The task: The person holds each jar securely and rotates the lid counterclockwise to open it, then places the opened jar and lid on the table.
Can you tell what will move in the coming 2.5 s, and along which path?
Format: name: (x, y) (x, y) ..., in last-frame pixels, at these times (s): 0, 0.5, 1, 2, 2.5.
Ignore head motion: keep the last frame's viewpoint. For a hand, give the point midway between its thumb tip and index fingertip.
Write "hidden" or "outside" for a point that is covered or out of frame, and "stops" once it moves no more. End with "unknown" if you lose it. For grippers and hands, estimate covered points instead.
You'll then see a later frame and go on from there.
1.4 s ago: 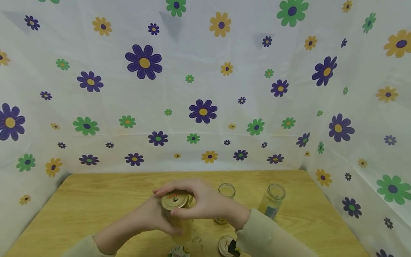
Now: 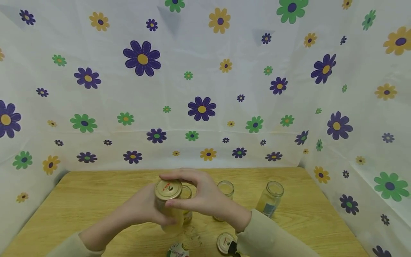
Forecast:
clear glass jar without a label: (171, 213) (166, 205) (149, 182) (136, 184) (136, 193)
gold metal lid with red lettering: (168, 189) (165, 182) (165, 188) (153, 212) (144, 230)
left hand: (174, 203) (168, 196) (156, 183) (144, 181) (142, 190)
right hand: (160, 186) (158, 180) (157, 185) (147, 209) (139, 225)

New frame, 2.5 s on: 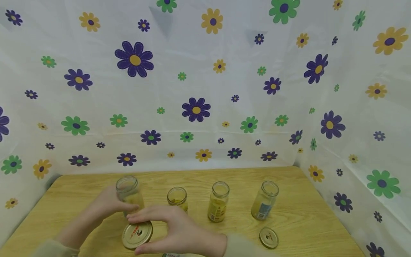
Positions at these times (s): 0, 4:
clear glass jar without a label: (130, 196) (128, 211)
left hand: (137, 193) (126, 207)

